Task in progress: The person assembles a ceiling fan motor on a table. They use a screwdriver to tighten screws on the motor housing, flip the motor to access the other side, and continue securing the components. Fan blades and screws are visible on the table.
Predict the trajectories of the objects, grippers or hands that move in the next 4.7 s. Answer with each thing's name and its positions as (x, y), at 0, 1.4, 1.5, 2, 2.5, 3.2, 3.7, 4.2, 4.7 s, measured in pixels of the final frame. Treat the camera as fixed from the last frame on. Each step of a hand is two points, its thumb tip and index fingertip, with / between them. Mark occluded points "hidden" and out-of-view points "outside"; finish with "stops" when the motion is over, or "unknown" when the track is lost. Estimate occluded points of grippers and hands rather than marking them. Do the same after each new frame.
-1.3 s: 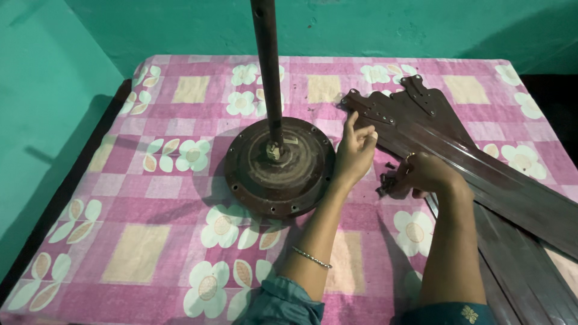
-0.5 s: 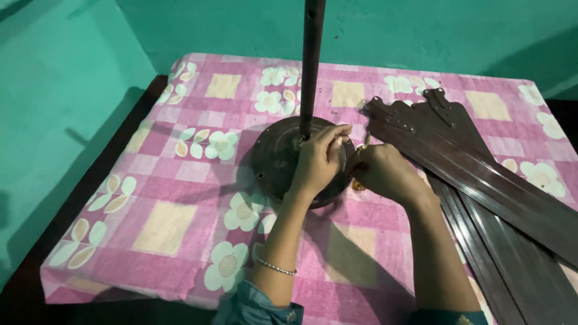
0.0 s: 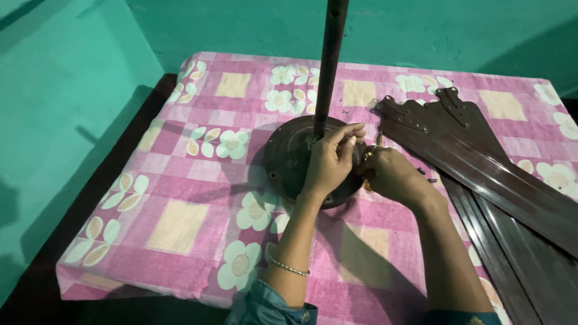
yellow-handled screwdriver: (376, 151) (410, 124) (427, 128) (433, 129) (422, 130) (417, 131) (411, 128) (405, 126) (402, 124)
left hand: (353, 139)/(362, 125) (357, 177)/(365, 164) (355, 175)/(363, 164) (360, 177)/(361, 148) (361, 176)/(361, 167) (362, 176)/(363, 169) (358, 176)/(360, 170) stops
right hand: (370, 178)/(357, 171) (427, 122)/(422, 111) (456, 110)/(462, 92) (478, 109)/(509, 81) (454, 109)/(483, 86) (447, 108)/(474, 82) (455, 108)/(469, 76) (431, 111)/(451, 76) (424, 107)/(445, 71)

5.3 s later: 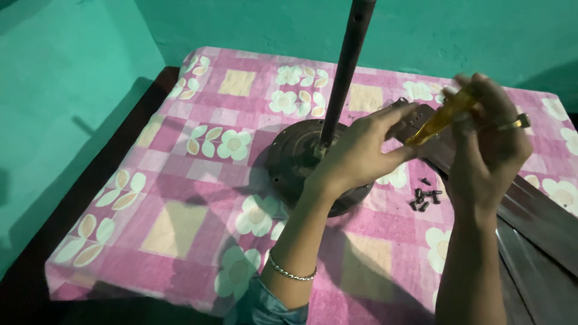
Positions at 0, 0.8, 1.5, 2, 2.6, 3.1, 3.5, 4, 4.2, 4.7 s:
yellow-handled screwdriver: (424, 134) (413, 124) (413, 119) (410, 117) (416, 117) (413, 117) (406, 117) (395, 119) (398, 115) (407, 113)
left hand: (421, 152)/(417, 110) (422, 137)/(415, 103) (412, 129)/(409, 109) (409, 132)/(406, 112) (414, 130)/(414, 111) (414, 130)/(411, 112) (409, 127)/(405, 109) (399, 129)/(395, 108) (389, 135)/(396, 116) (402, 124)/(401, 108)
right hand: (453, 113)/(476, 81) (428, 104)/(444, 76) (420, 107)/(446, 70) (418, 109)/(438, 71) (427, 102)/(455, 78) (424, 105)/(442, 69) (411, 100)/(434, 71) (399, 100)/(423, 70) (395, 97)/(423, 75) (408, 101)/(443, 65)

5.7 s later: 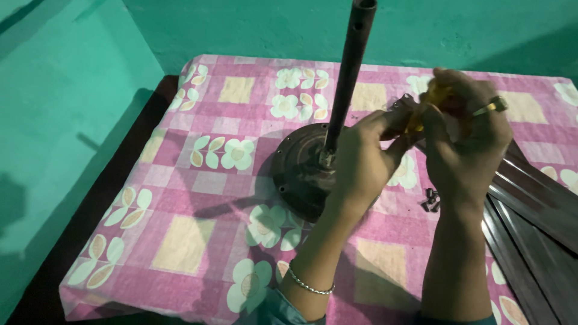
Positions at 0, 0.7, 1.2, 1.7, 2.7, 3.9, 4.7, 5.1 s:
yellow-handled screwdriver: (415, 122) (410, 132) (420, 127) (411, 126) (412, 124) (408, 127) (422, 140) (414, 142)
left hand: (418, 134)/(415, 103) (423, 137)/(414, 111) (425, 134)/(420, 113) (422, 131)/(414, 111) (414, 135)/(407, 115) (418, 135)/(405, 107) (343, 117)/(344, 132) (343, 115)/(346, 133)
right hand: (426, 106)/(441, 78) (415, 106)/(432, 89) (431, 114)/(447, 74) (426, 113)/(444, 70) (404, 104)/(444, 77) (411, 119)/(444, 70) (431, 107)/(472, 87) (430, 131)/(457, 84)

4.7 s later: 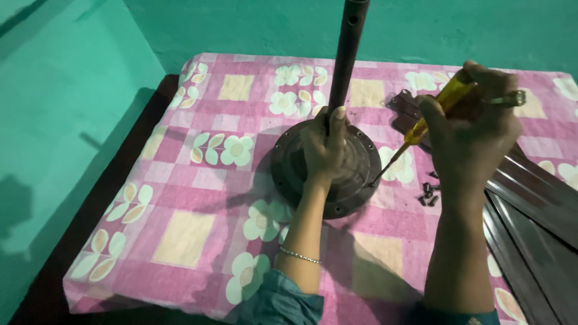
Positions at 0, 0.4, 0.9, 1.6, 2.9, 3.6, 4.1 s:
yellow-handled screwdriver: (419, 130) (411, 132) (412, 135) (423, 132) (424, 137) stops
right hand: (427, 97)/(466, 75) (427, 121)/(453, 73) (436, 129)/(447, 73) (449, 126)/(476, 74) (445, 139)/(472, 79) (453, 139)/(484, 82) (451, 139)/(479, 90)

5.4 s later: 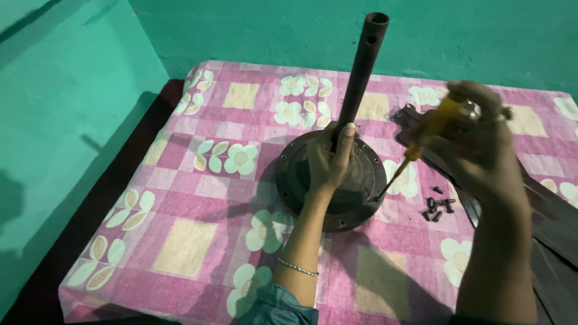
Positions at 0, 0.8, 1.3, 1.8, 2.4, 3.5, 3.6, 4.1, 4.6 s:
dark brown fan motor with rod: (331, 180) (331, 181) (330, 179) (329, 183) (330, 189) (335, 183) (338, 185) (341, 185) (341, 189)
yellow-handled screwdriver: (416, 147) (407, 147) (379, 137) (442, 166) (411, 193) (416, 185) stops
left hand: (352, 128)/(356, 141) (350, 127)/(353, 136) (351, 129)/(355, 135) (346, 129)/(350, 136) (355, 153)/(333, 133) (353, 166)/(309, 133) (354, 171)/(321, 144) (357, 175)/(336, 155) (338, 181)/(310, 148)
right hand: (427, 141)/(447, 89) (408, 128)/(439, 89) (373, 119)/(388, 84) (458, 124)/(500, 105) (401, 198)/(406, 197) (385, 186)/(382, 194) (389, 183)/(385, 193) (393, 161)/(385, 169) (398, 195)/(390, 201)

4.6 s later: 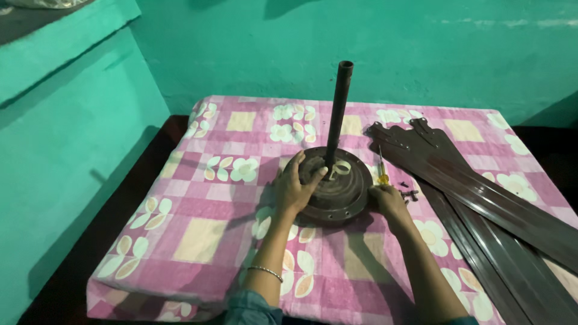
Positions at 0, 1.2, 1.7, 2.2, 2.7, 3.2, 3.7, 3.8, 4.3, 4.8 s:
small dark screw: hidden hidden hidden (407, 203) (371, 187) (363, 187) stops
left hand: (324, 172)/(301, 152) (346, 153)/(326, 143) (348, 154)/(332, 149) stops
right hand: (373, 188)/(368, 194) (418, 196)/(413, 188) (419, 190)/(414, 185) (411, 210)/(413, 203) (380, 191)/(376, 184) (374, 191)/(369, 185) (370, 195)/(364, 189) stops

